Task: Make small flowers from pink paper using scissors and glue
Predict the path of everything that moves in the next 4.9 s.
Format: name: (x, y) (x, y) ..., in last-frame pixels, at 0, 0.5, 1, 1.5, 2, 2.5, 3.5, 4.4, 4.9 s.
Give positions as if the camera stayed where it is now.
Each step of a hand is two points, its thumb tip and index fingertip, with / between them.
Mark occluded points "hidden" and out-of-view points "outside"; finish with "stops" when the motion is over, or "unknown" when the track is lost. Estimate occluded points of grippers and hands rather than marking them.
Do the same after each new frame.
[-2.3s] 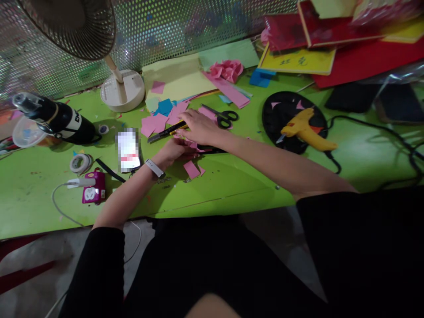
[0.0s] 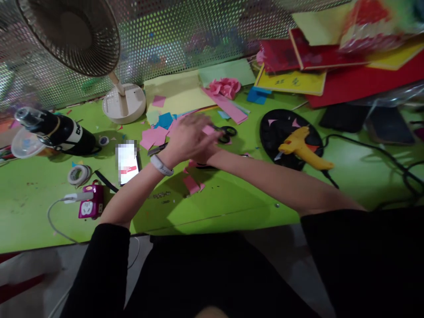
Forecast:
pink paper flower: hidden hidden hidden (192, 160) (180, 139) (179, 134) (181, 142) (184, 151) (187, 154)
left hand: (205, 128)/(202, 124) (227, 146)/(209, 150) (199, 133)/(203, 128) (197, 165)/(196, 159) (175, 144)/(173, 138) (171, 138)/(173, 136) (176, 142)/(176, 148) (179, 145)/(179, 137) (187, 159)/(189, 148)

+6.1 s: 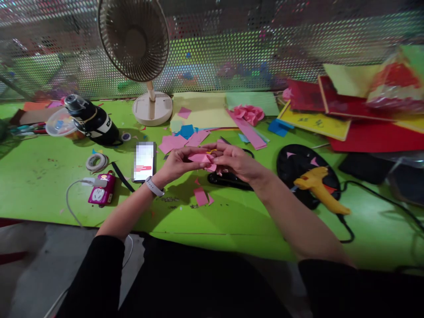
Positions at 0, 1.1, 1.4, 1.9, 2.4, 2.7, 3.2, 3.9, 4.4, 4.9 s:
pink paper flower: (204, 161) (199, 158) (198, 151) (204, 162) (204, 155) stops
left hand: (207, 167)/(208, 152) (203, 163)/(202, 145) (201, 159)/(199, 138) (200, 167)/(209, 147) (197, 154)/(200, 151) stops
right hand: (209, 161)/(200, 150) (209, 167)/(201, 136) (207, 160)/(201, 136) (209, 161)/(203, 139) (210, 157)/(205, 141) (208, 160)/(201, 149) (206, 163)/(200, 151) (205, 165)/(199, 152) (205, 164)/(198, 153) (205, 160)/(202, 150)

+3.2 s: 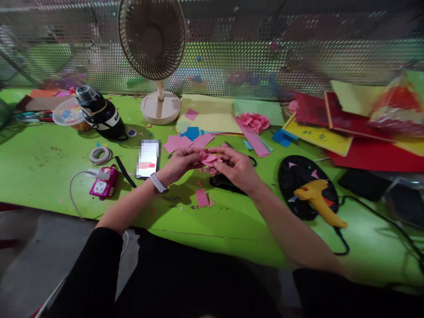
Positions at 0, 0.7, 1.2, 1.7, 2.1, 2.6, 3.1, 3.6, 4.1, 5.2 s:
pink paper flower: (211, 159) (211, 159) (211, 159) (211, 157) (209, 156) (210, 154) (207, 155) stops
left hand: (205, 156)/(206, 154) (204, 157)/(205, 156) (205, 157)/(204, 157) (204, 156)/(206, 154) (205, 157)/(208, 152) (205, 156)/(206, 149) (205, 158)/(205, 149) (205, 157)/(205, 146) (204, 156)/(204, 141) (206, 157)/(205, 152)
right hand: (212, 164)/(206, 152) (211, 166)/(205, 153) (211, 165)/(204, 153) (210, 161)/(208, 151) (213, 156)/(213, 155) (215, 154)/(215, 153) (215, 157)/(211, 152) (216, 159)/(207, 152) (209, 161)/(203, 153) (212, 157)/(207, 156)

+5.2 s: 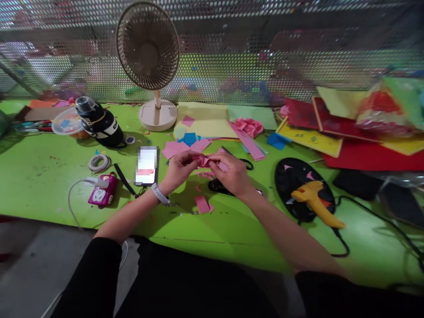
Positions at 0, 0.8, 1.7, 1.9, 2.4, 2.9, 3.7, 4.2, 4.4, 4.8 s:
left hand: (204, 162)/(203, 157) (198, 154)/(201, 149) (201, 164)/(205, 160) (200, 160)/(201, 155) (201, 161)/(202, 156) (201, 162)/(204, 157) (199, 162)/(206, 156) (199, 164)/(206, 159) (202, 165)/(206, 162) (198, 169)/(205, 159)
right hand: (210, 162)/(205, 161) (213, 160)/(212, 158) (214, 160)/(212, 156) (225, 152)/(220, 147) (223, 154)/(216, 151) (220, 157)/(215, 154) (214, 161)/(206, 157) (213, 163)/(205, 160) (210, 164)/(206, 162) (210, 167)/(203, 165)

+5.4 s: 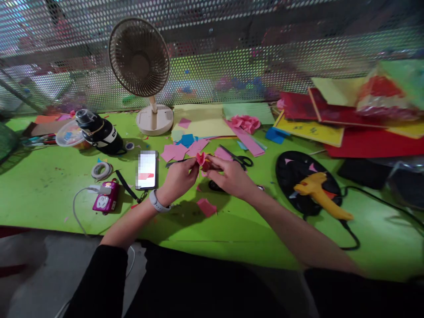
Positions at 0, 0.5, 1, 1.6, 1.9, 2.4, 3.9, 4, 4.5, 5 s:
pink paper flower: (202, 160) (205, 162) (205, 162) (204, 160) (206, 160) (218, 144) (212, 146) stops
folded pink paper square: (207, 208) (207, 208) (207, 208) (207, 208) (207, 208) (207, 208) (205, 210) (205, 209) (211, 177) (207, 162)
left hand: (197, 167)/(199, 171) (199, 165)/(198, 169) (198, 164)/(198, 165) (199, 163)/(202, 155) (202, 163)/(203, 159) (196, 162)/(196, 160) (172, 137)/(173, 135) (176, 139)/(178, 137) (215, 185)/(210, 186) (207, 171)/(202, 170)
right hand: (206, 172)/(199, 165) (204, 165)/(206, 165) (209, 168)/(202, 159) (207, 167)/(203, 162) (207, 166)/(204, 163) (225, 146)/(223, 147) (213, 220)/(203, 205) (207, 216)/(203, 212) (212, 172)/(210, 171) (241, 167)/(245, 165)

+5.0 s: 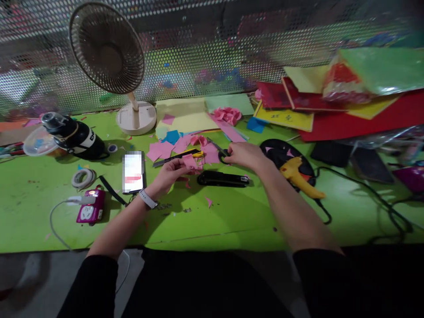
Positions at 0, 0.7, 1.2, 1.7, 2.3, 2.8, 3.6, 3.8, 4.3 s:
folded pink paper square: (189, 163) (177, 157) (171, 152) (174, 154) (174, 155) (174, 155) (176, 157) stops
black scissors: (222, 153) (221, 161) (205, 168) (202, 170) (204, 172) (202, 170) stops
left hand: (193, 169)/(189, 168) (187, 160)/(184, 163) (181, 156)/(179, 159) (184, 158)/(182, 160) (184, 160)/(182, 160) (182, 158)/(178, 162) (179, 155)/(176, 164) (181, 156)/(178, 165) (182, 157)/(179, 166)
right hand: (226, 160)/(230, 159) (219, 167)/(221, 162) (203, 177)/(208, 176) (197, 183)/(205, 177) (198, 183)/(207, 177) (197, 180)/(208, 177) stops

